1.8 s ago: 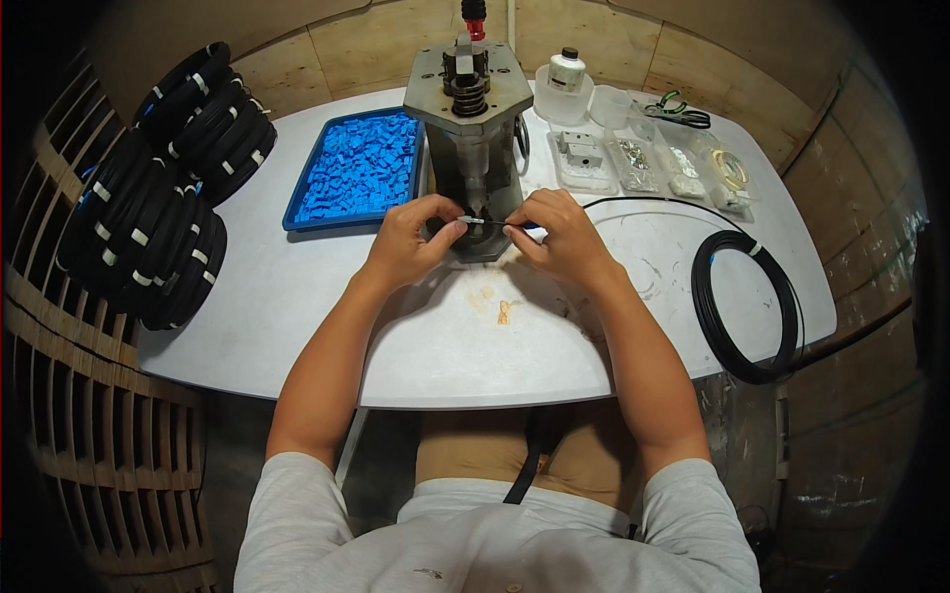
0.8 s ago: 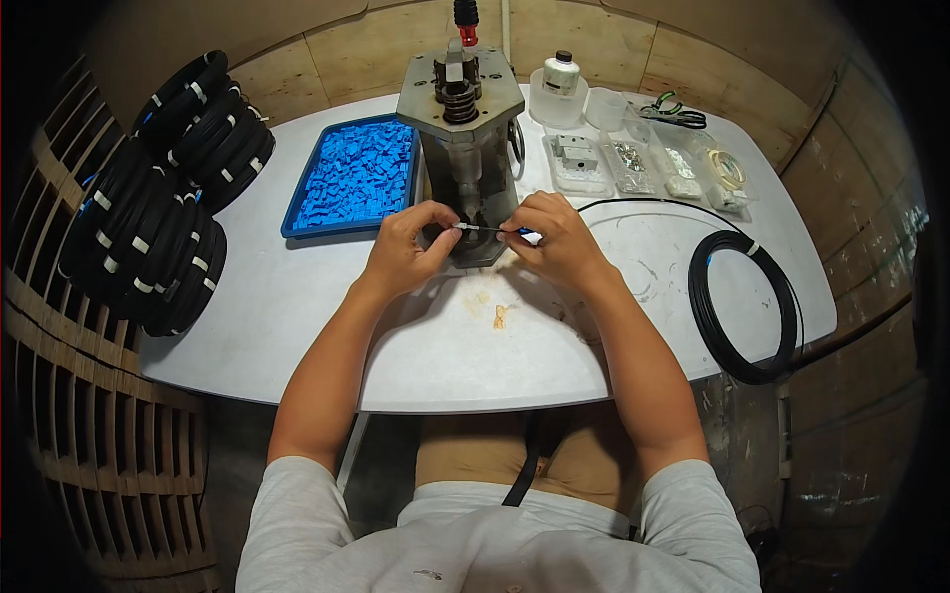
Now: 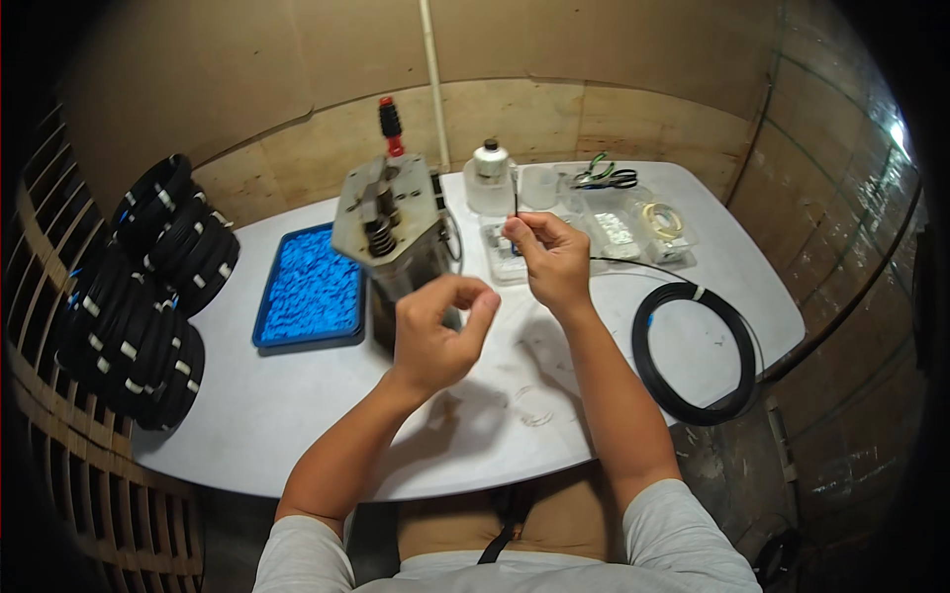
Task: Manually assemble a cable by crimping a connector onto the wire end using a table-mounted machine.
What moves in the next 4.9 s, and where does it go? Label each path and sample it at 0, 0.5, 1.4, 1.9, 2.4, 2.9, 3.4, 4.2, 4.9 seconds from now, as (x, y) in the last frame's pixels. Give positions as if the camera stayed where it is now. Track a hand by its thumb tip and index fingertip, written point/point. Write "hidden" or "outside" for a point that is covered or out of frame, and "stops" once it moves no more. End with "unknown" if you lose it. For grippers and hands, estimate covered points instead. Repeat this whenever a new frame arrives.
black cable with white connector and blue boot: (517, 212) (532, 165) (530, 168) (523, 166) (512, 163) (520, 166) stops
left hand: (486, 295)/(481, 291) (528, 174)/(533, 177) (530, 179)/(527, 182) (524, 176)/(523, 178) (513, 171)/(519, 170) (520, 176)/(520, 176) stops
right hand: (505, 222)/(504, 219) (530, 188)/(523, 190) (535, 198)/(530, 214) (527, 207)/(518, 206) (522, 234)/(519, 232) (523, 198)/(520, 198) (530, 201)/(527, 217) stops

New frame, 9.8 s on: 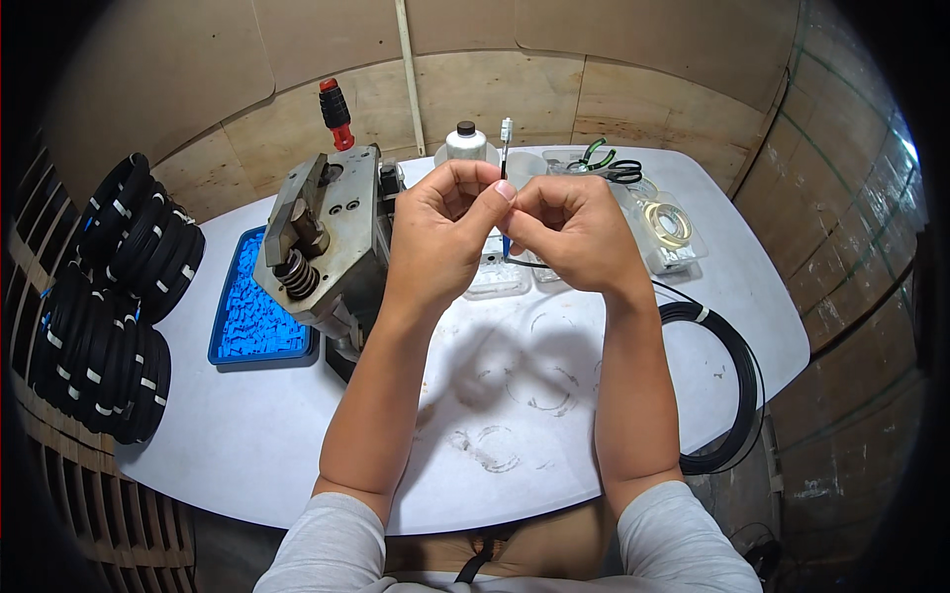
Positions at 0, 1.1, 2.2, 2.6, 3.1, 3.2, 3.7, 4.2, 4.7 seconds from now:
black cable with white connector and blue boot: (503, 170) (494, 210) (489, 210) (493, 205) (492, 207) (488, 208) (491, 204) (482, 205) (491, 204)
left hand: (507, 183)/(503, 180) (454, 161)/(486, 159) (459, 161)/(482, 167) (460, 164)/(485, 164) stops
right hand: (505, 216)/(511, 228) (491, 239)/(507, 254) (488, 223)/(493, 235) (494, 220)/(500, 232) (492, 227)/(499, 238) (489, 227)/(498, 238) (488, 223)/(505, 234) (484, 212)/(490, 230) (491, 217)/(499, 239)

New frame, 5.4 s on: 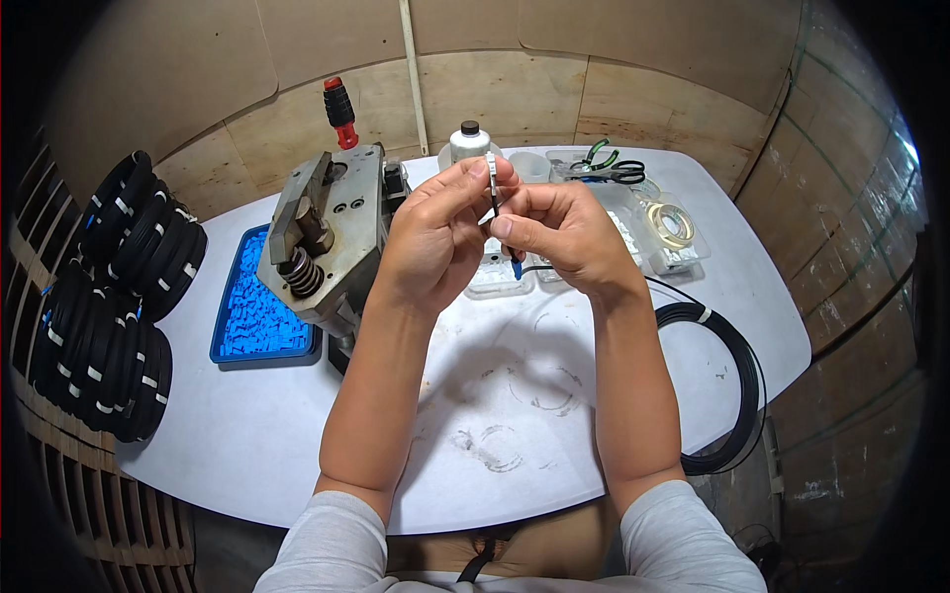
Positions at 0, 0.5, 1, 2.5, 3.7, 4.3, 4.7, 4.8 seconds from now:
black cable with white connector and blue boot: (494, 206) (491, 203) (492, 208) (505, 174) (493, 171) (492, 167) (527, 178) (528, 179)
left hand: (476, 168)/(506, 171) (464, 156)/(487, 156) (468, 159)/(493, 159) (501, 179)/(507, 180) (483, 172)/(497, 172) (484, 169)/(498, 172) (512, 182)/(534, 189) (515, 183)/(537, 190)
right hand: (491, 220)/(507, 241) (490, 222)/(495, 236) (487, 237)/(496, 246) (501, 201)/(491, 212) (494, 198)/(490, 203) (490, 203)/(488, 203) (523, 218)/(533, 220) (527, 220)/(536, 222)

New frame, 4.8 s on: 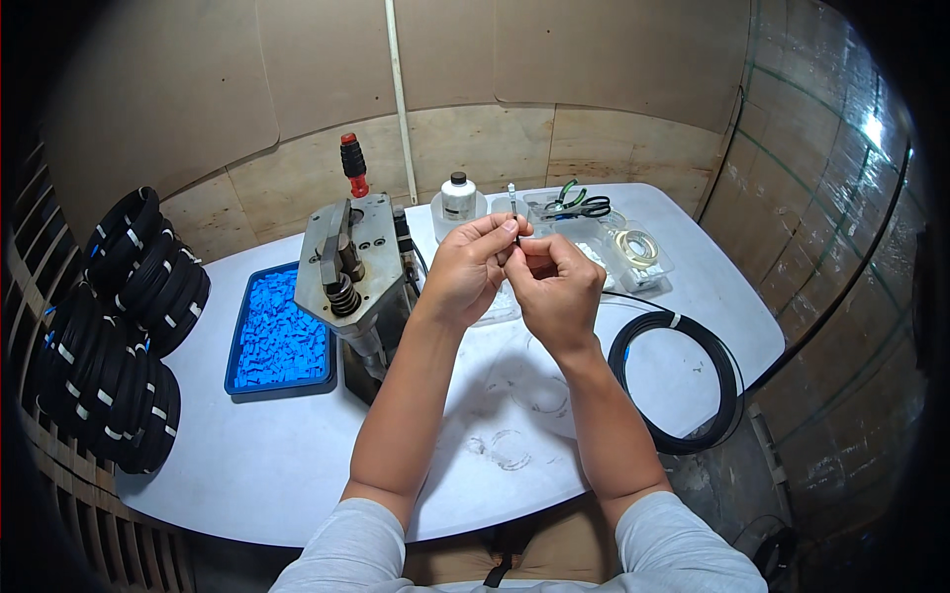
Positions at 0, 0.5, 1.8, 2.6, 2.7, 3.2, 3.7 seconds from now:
black cable with white connector and blue boot: (515, 218) (495, 211) stops
left hand: (505, 222)/(522, 227) (492, 217)/(501, 216) (487, 213)/(492, 214) (484, 213)/(489, 215) (484, 213)/(492, 215) stops
right hand: (516, 250)/(523, 251) (501, 242)/(504, 244) (500, 232)/(486, 237) (486, 235)/(484, 237) (486, 235)/(485, 237) (487, 233)/(486, 238) (495, 231)/(494, 237)

